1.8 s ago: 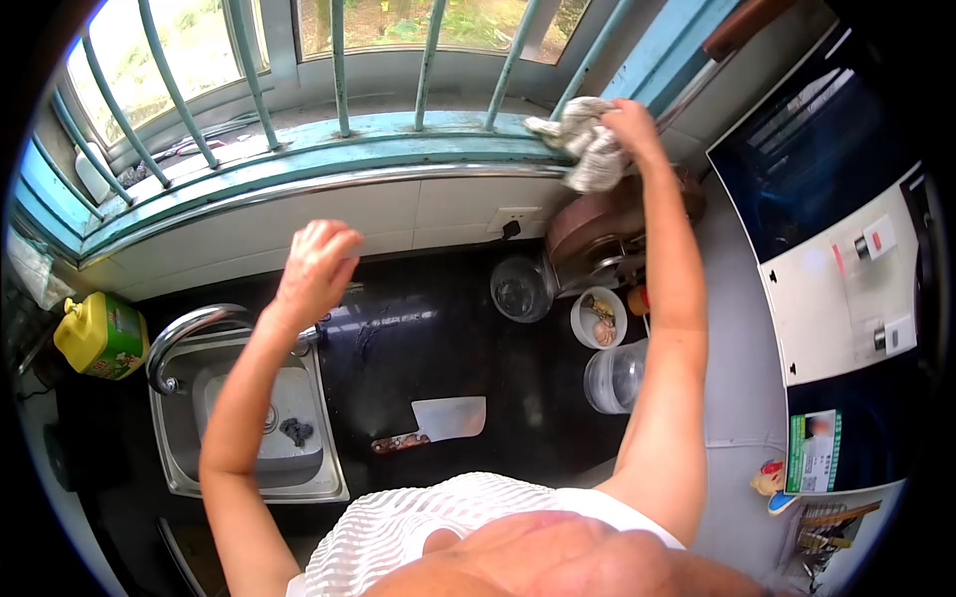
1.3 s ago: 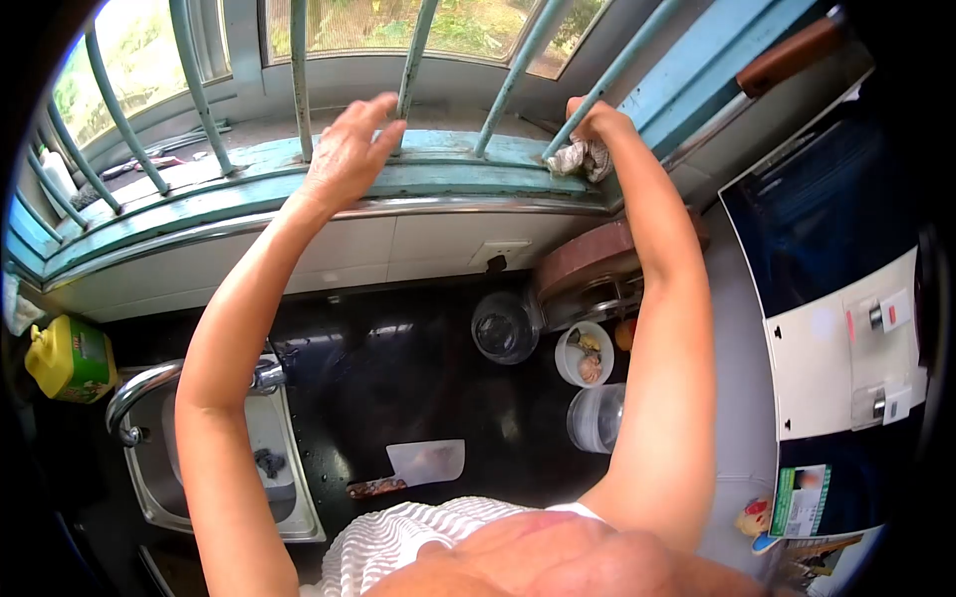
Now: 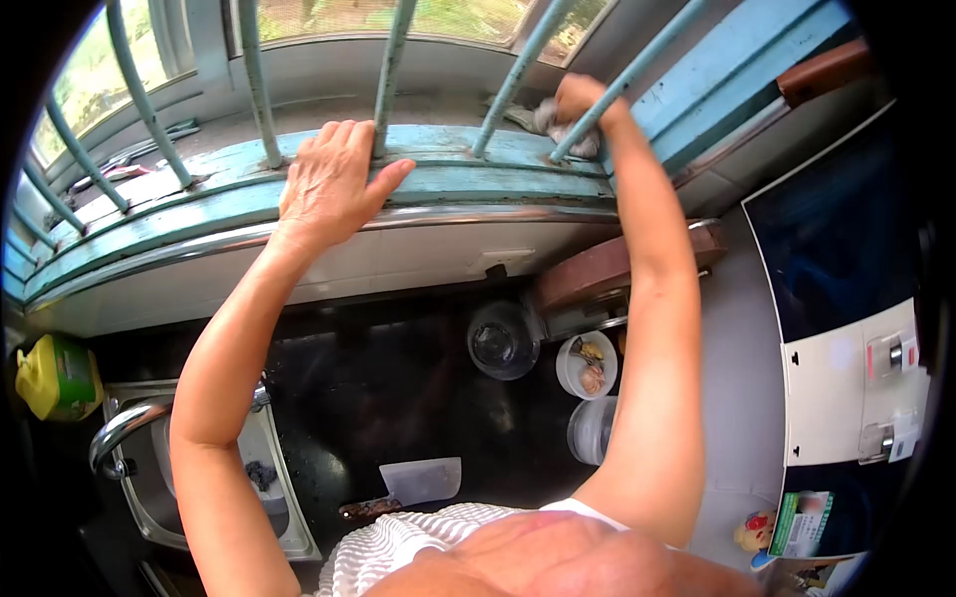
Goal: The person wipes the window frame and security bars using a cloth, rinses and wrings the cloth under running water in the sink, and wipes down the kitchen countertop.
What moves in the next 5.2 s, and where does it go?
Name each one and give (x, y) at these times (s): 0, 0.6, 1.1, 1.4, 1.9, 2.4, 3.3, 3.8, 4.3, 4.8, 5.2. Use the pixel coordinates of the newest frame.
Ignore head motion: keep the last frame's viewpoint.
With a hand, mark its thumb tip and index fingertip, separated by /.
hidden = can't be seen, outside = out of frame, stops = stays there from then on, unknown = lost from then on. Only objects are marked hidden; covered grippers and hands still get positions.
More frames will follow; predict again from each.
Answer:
grey-white cleaning cloth: (550, 124) (519, 116) (431, 108) (387, 110) (238, 113) (358, 78) (272, 46) (372, 50) (159, 90) (193, 105) (179, 59)
left hand: (406, 162)/(367, 139) (401, 164)/(364, 142) (394, 167)/(365, 140) (370, 177)/(351, 144) (336, 218)/(320, 167) (336, 216)/(316, 166) (336, 222)/(319, 173) (326, 234)/(315, 182) (225, 234)/(194, 195) (221, 239)/(188, 202) (220, 239)/(186, 203)
right hand: (563, 111)/(561, 106) (527, 108)/(522, 103) (628, 95)/(616, 95) (431, 97)/(425, 81) (266, 93)/(263, 93) (389, 37)/(372, 35) (299, 59)/(289, 61) (416, 44)/(428, 24) (171, 57)/(165, 52) (207, 108)/(198, 103) (193, 39)/(184, 29)

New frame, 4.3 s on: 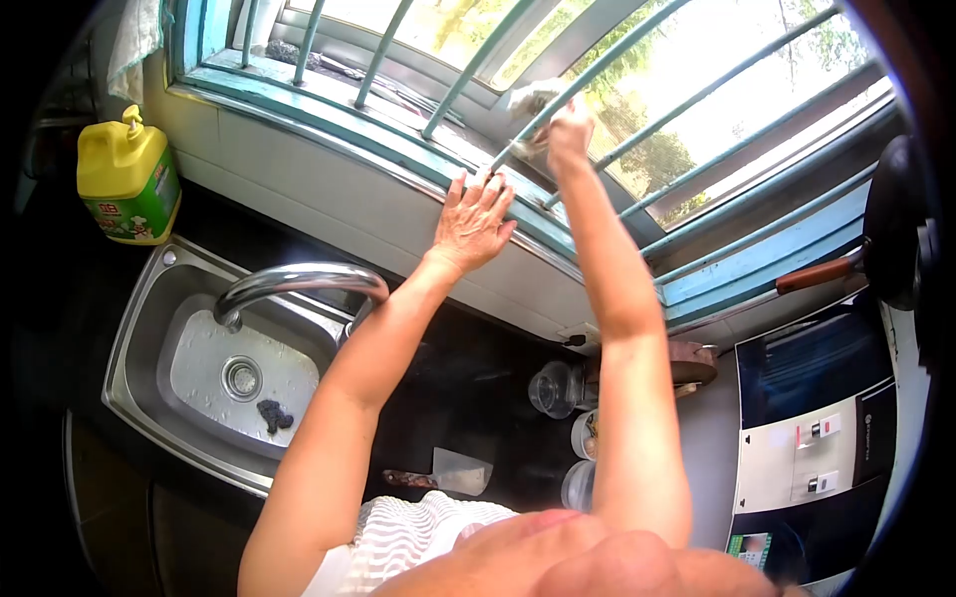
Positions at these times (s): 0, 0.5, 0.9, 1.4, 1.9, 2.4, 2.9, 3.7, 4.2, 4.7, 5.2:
grey-white cleaning cloth: (538, 112) (490, 116) (510, 80) (496, 115) (501, 122) (509, 147) (586, 33) (508, 119) (464, 111) (486, 133) (461, 115)
right hand: (554, 101)/(551, 92) (495, 126)/(488, 115) (525, 78)/(523, 64) (542, 61)/(554, 69) (540, 69)/(552, 78) (499, 136)/(527, 104) (570, 33)/(589, 23) (514, 114)/(514, 96) (467, 115)/(460, 98) (498, 135)/(502, 136) (474, 122)/(469, 111)

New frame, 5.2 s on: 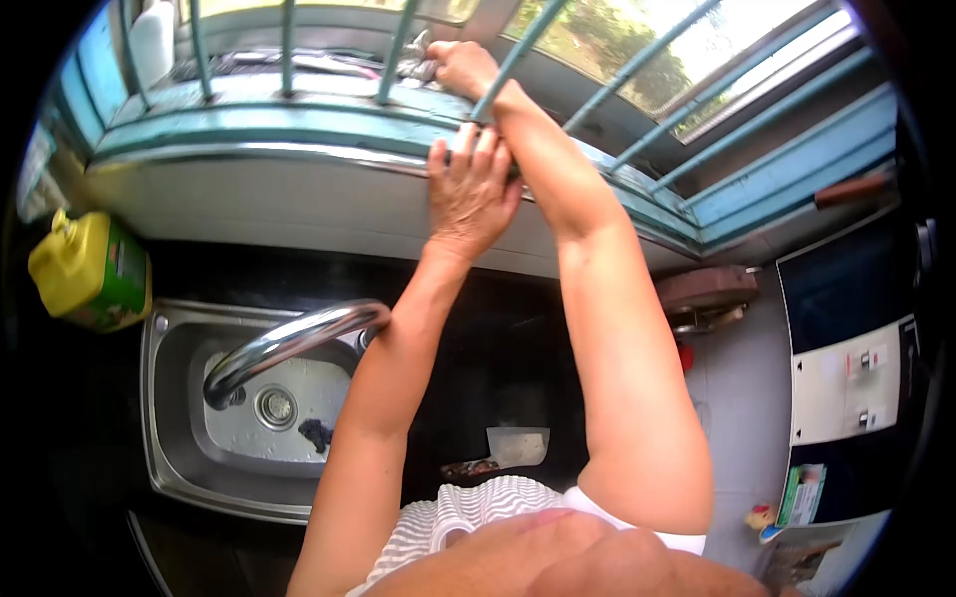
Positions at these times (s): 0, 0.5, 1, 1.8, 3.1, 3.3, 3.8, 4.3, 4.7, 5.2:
grey-white cleaning cloth: (420, 61) (515, 89) (711, 201) (653, 173) (665, 151) (635, 142) (626, 141) (639, 146) (649, 149) (681, 133)
sliding window pane: (635, 45) (635, 45) (635, 45) (605, 72) outside stops
left hand: (516, 181)/(507, 142) (521, 181)/(513, 141) (539, 76)/(543, 60) (488, 21)/(523, 18) (480, 82)/(474, 92) (476, 82)/(474, 95) (478, 88)/(474, 93) (481, 86)/(470, 96) (478, 91)/(473, 95) (475, 93)/(465, 97)
right hand: (439, 66)/(429, 54) (556, 98)/(550, 85) (732, 204)/(735, 197) (665, 187)/(671, 177) (662, 135)/(660, 134) (633, 141)/(632, 134) (638, 137)/(631, 132) (652, 129)/(648, 124) (653, 149)/(646, 146) (718, 144)/(709, 135)

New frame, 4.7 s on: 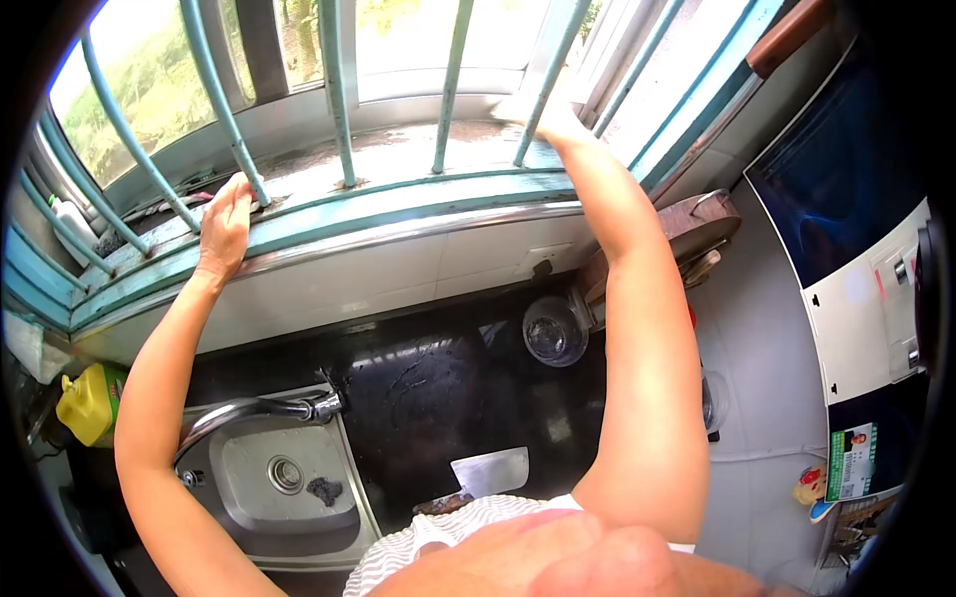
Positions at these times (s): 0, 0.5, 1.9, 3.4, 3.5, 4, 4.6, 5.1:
grey-white cleaning cloth: (512, 109) (514, 73) (463, 97) (493, 84) (568, 112) outside (519, 63) (518, 79)
right hand: (515, 107)/(509, 107) (566, 59)/(554, 55) (450, 76)/(455, 73) (552, 81)/(537, 65) (636, 113)/(619, 92) outside (530, 49)/(533, 55) (546, 62)/(533, 66)

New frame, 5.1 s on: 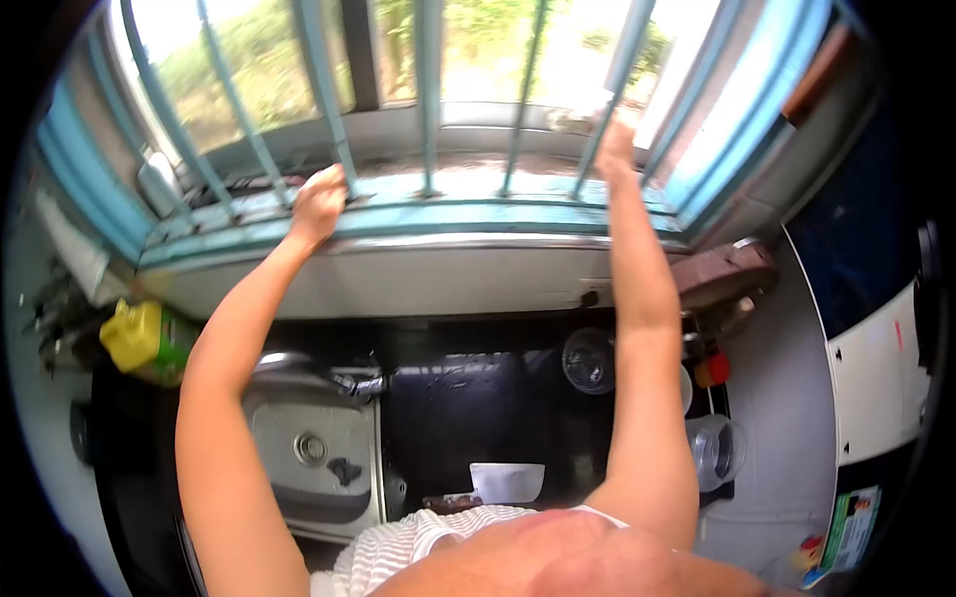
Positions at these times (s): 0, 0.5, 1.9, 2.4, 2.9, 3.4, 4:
grey-white cleaning cloth: (583, 121) (467, 163) (367, 159) (332, 143) (340, 140) (487, 99) (495, 210)
left hand: (340, 185)/(343, 181) (340, 202)/(345, 193) stops
right hand: (608, 107)/(597, 110) (466, 158)/(477, 146) (363, 150)/(370, 138) (335, 135)/(323, 134) (342, 125)/(335, 120) (445, 122)/(451, 113) (556, 170)/(539, 146)

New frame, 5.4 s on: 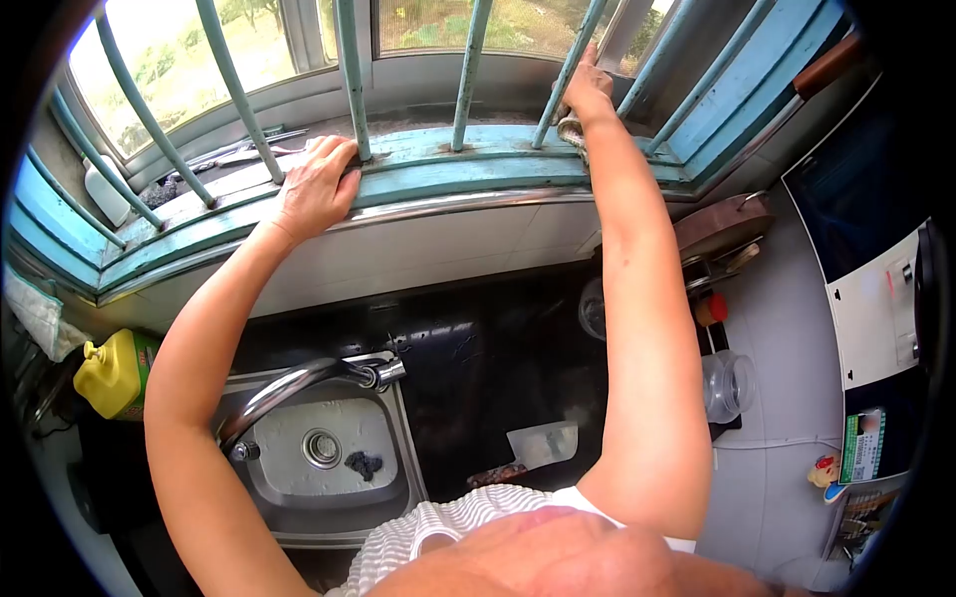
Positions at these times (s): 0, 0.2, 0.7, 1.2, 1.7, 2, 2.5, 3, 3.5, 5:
grey-white cleaning cloth: (572, 131) (561, 90) (533, 85) (575, 80) (570, 84) (568, 86) (563, 92) (535, 97) (581, 84) (353, 131)
left hand: (353, 173)/(354, 148) (352, 174)/(354, 150) (354, 174)/(354, 151) (353, 172)/(356, 148) (355, 173)/(360, 150) (355, 172)/(360, 149) (356, 172)/(358, 149) (358, 173)/(352, 151) (353, 177)/(353, 146) (183, 197)/(185, 185)
right hand: (566, 83)/(591, 54) (563, 58)/(583, 46) (553, 74)/(556, 60) (559, 65)/(603, 73) (566, 59)/(591, 73) (568, 63)/(592, 74) (609, 69)/(627, 83) (562, 65)/(572, 70) (593, 86)/(616, 69) (367, 134)/(366, 131)

